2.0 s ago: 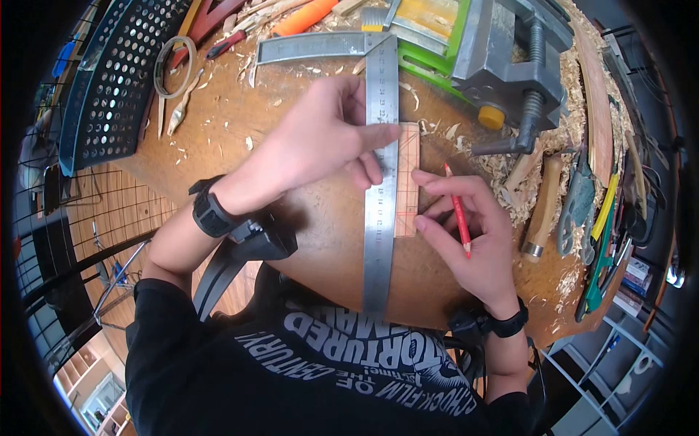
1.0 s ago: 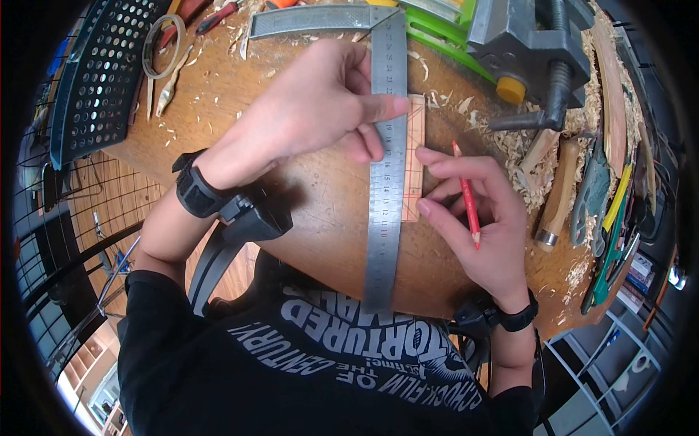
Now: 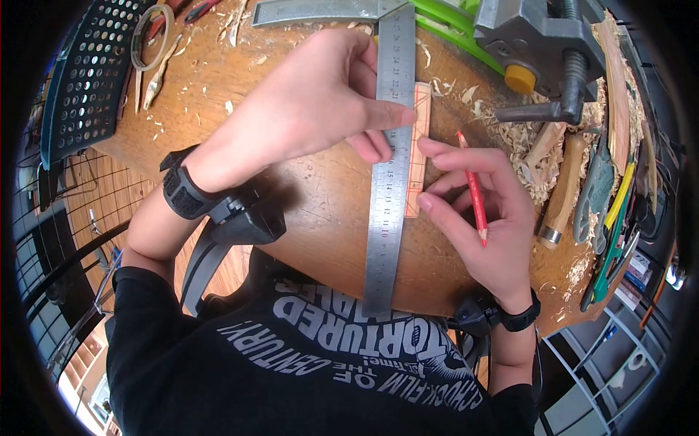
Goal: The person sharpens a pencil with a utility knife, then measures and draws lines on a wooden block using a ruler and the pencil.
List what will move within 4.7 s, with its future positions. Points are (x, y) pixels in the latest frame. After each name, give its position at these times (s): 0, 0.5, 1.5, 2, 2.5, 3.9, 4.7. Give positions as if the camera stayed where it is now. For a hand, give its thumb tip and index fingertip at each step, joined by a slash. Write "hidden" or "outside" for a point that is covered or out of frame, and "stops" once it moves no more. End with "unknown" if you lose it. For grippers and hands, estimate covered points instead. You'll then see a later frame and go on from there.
red pencil: (474, 190) (474, 189) (474, 189) (474, 191) (509, 210) (471, 188) (470, 187)
left hand: (417, 114)/(393, 86) (411, 117)/(384, 88) (413, 117)/(382, 91) (412, 117)/(381, 93) (413, 119)/(380, 93) (416, 120)/(391, 91) (416, 119)/(391, 90)
right hand: (430, 201)/(439, 163) (427, 204)/(440, 163) (429, 201)/(440, 164) (428, 201)/(440, 161) (496, 175)/(481, 168) (427, 189)/(445, 163) (428, 188)/(444, 162)

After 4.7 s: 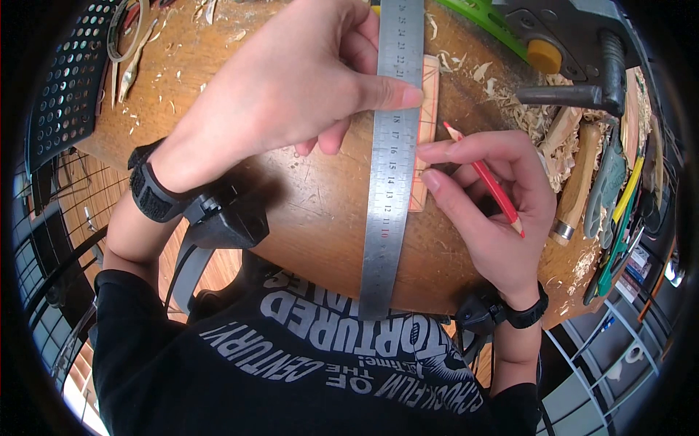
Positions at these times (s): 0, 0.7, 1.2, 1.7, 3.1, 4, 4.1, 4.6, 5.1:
red pencil: (486, 179) (487, 179) (487, 179) (488, 179) (488, 198) (476, 195) stops
left hand: (423, 97)/(392, 63) (423, 97)/(392, 65) (422, 98)/(391, 66) (423, 97)/(393, 65) (432, 94)/(401, 80) (430, 98)/(393, 82) (429, 99)/(392, 84) (430, 98)/(392, 79) (427, 97)/(388, 78)
right hand: (436, 179)/(456, 149) (437, 178)/(457, 149) (437, 178)/(456, 148) (438, 178)/(456, 148) (450, 155)/(496, 187) (448, 155)/(487, 192) stops

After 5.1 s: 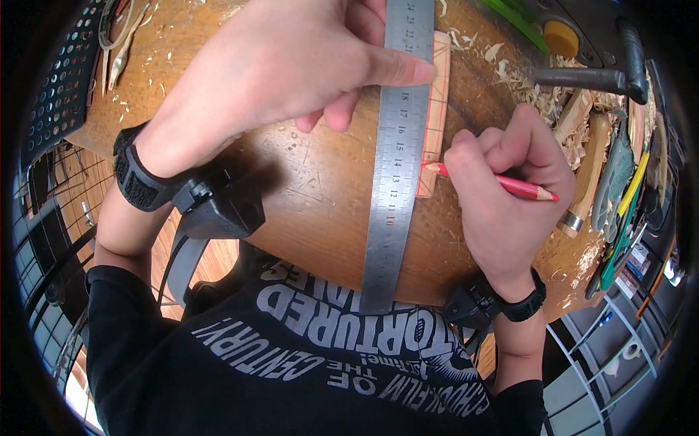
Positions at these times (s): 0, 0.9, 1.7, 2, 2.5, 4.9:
left hand: (439, 72)/(396, 52) (446, 71)/(403, 54) (441, 70)/(400, 55) (438, 70)/(400, 54) (437, 69)/(399, 54) (450, 69)/(412, 51)
right hand: (458, 133)/(505, 176) (436, 205)/(460, 168) stops

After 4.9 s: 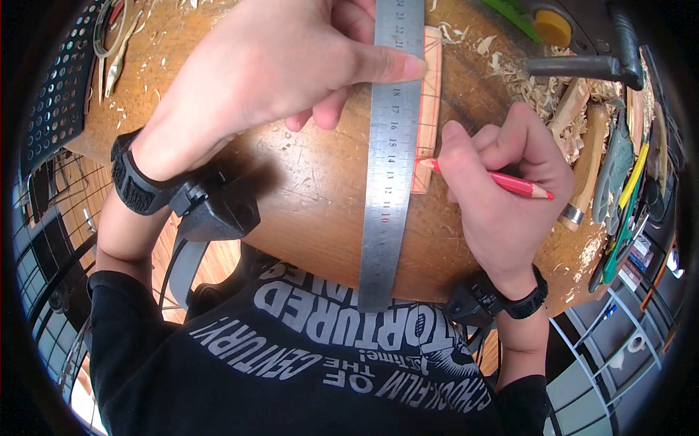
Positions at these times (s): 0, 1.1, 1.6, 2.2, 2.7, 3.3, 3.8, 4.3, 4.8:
red pencil: hidden (485, 177) (484, 182) (483, 187) (480, 193) (479, 194) (480, 188) stops

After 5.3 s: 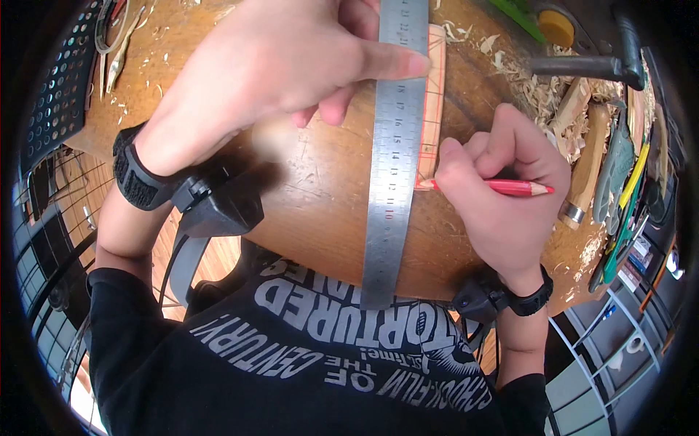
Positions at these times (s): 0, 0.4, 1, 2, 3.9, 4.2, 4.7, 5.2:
steel try square ruler: (400, 97) (394, 88) (379, 81) (387, 87) stops
red pencil: (486, 186) (507, 176) (514, 177) (492, 169) hidden (489, 166) stops
left hand: (433, 67)/(394, 48) (448, 37)/(401, 27) (426, 34)/(399, 20) (421, 47)/(387, 36) (420, 53)/(391, 42) stops
right hand: (449, 146)/(498, 180) (481, 115)/(506, 159) (481, 121)/(520, 164) (455, 125)/(504, 161) unknown

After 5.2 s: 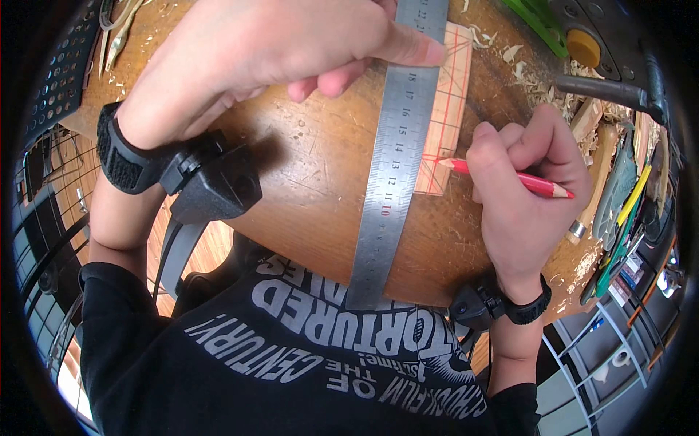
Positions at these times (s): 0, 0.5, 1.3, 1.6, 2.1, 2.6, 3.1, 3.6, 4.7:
steel try square ruler: (410, 87) (410, 87) (411, 85) (414, 87) (427, 91) stops
red pencil: (507, 178) (506, 182) (518, 180) (534, 187) (553, 185) (547, 198) (516, 199) (521, 199) (511, 194)
left hand: (451, 55)/(417, 42) (453, 53)/(420, 41) (455, 54)/(416, 44) (454, 55)/(418, 44) (469, 56)/(437, 52) (459, 54)/(425, 50) (470, 57)/(432, 48) (470, 63)/(427, 43) (462, 58)/(422, 47)
right hand: (477, 128)/(520, 172) (474, 129)/(518, 173) (498, 117)/(529, 170) (517, 115)/(535, 171) (559, 128)/(537, 151) (542, 135)/(513, 158) (493, 143)/(524, 187) (509, 140)/(536, 193) (496, 141)/(528, 193)

